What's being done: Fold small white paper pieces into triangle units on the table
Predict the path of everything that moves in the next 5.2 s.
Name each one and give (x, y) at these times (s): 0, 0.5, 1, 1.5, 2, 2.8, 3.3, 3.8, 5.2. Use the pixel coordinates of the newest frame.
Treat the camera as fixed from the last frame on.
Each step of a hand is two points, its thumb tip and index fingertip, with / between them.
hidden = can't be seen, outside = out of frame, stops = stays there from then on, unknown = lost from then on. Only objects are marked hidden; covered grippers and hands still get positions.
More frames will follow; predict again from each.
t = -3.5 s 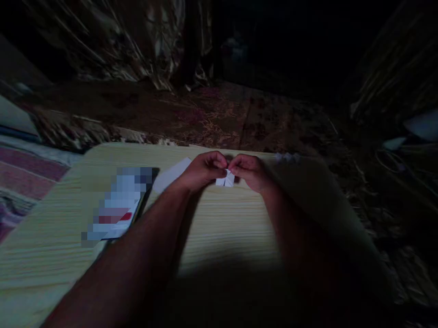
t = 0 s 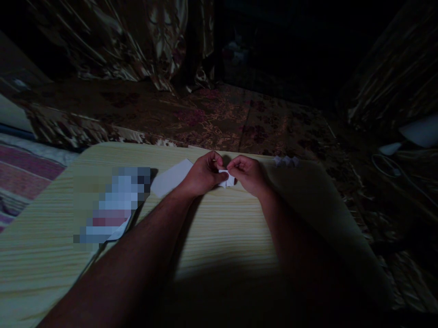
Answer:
left hand: (230, 177)/(222, 166) (230, 177)/(222, 166) (230, 177)/(222, 167) (231, 178)/(224, 167) (231, 176)/(224, 164) (231, 173)/(228, 173) (230, 168)/(226, 168) stops

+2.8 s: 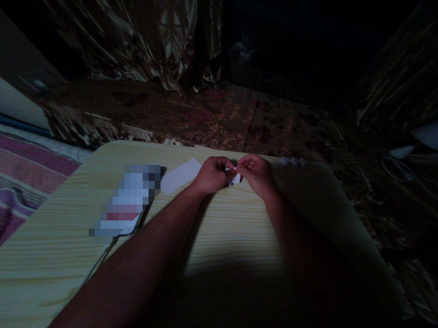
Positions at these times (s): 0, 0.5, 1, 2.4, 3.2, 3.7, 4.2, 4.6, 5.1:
small folded white paper: (235, 176) (234, 172) (233, 173) (233, 172) (233, 170) (234, 167) (231, 159) stops
left hand: (237, 172)/(234, 173) (236, 167)/(232, 168) (237, 169)/(231, 169) (236, 168)/(232, 170) (236, 168)/(233, 170) (237, 168)/(235, 169) (236, 165)/(233, 167) stops

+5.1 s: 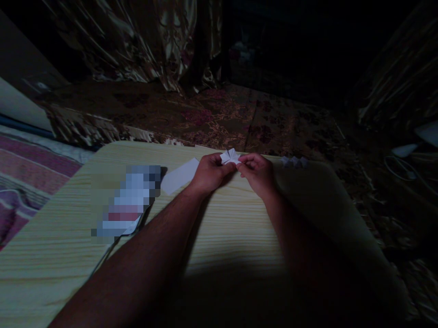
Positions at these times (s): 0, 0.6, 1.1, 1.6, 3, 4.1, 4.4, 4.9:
right hand: (237, 164)/(240, 161) (239, 165)/(240, 165) (239, 164)/(239, 164) (238, 166)/(236, 168) stops

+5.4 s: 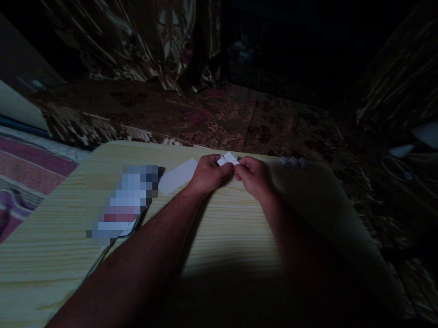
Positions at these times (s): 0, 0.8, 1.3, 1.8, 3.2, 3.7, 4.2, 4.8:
left hand: (235, 166)/(229, 170) (235, 166)/(230, 169) (235, 165)/(230, 168) (236, 165)/(231, 167) (235, 167)/(231, 168) (235, 166)/(231, 169) (236, 167)/(233, 167) (236, 167)/(235, 161)

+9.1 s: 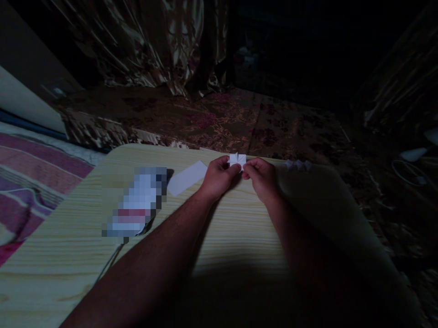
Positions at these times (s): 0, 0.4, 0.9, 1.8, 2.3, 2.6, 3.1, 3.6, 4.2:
small folded white paper: (237, 160) (237, 161) (237, 162) (237, 165) (237, 168) (238, 169) (238, 165) (237, 162) (237, 167)
left hand: (242, 166)/(240, 167) (243, 167)/(243, 166) (243, 168)/(243, 166) (236, 158)/(236, 161) (237, 165)/(234, 156) (238, 167)/(234, 156) (236, 165)/(230, 151) (236, 165)/(228, 157) (239, 167)/(238, 159)
right hand: (244, 165)/(244, 167) (244, 166)/(244, 168) (244, 166)/(244, 169) (244, 163)/(244, 163) (242, 165)/(244, 164) (242, 165)/(244, 164) (251, 159)/(244, 158) (240, 166)/(242, 163) (243, 164)/(242, 166)

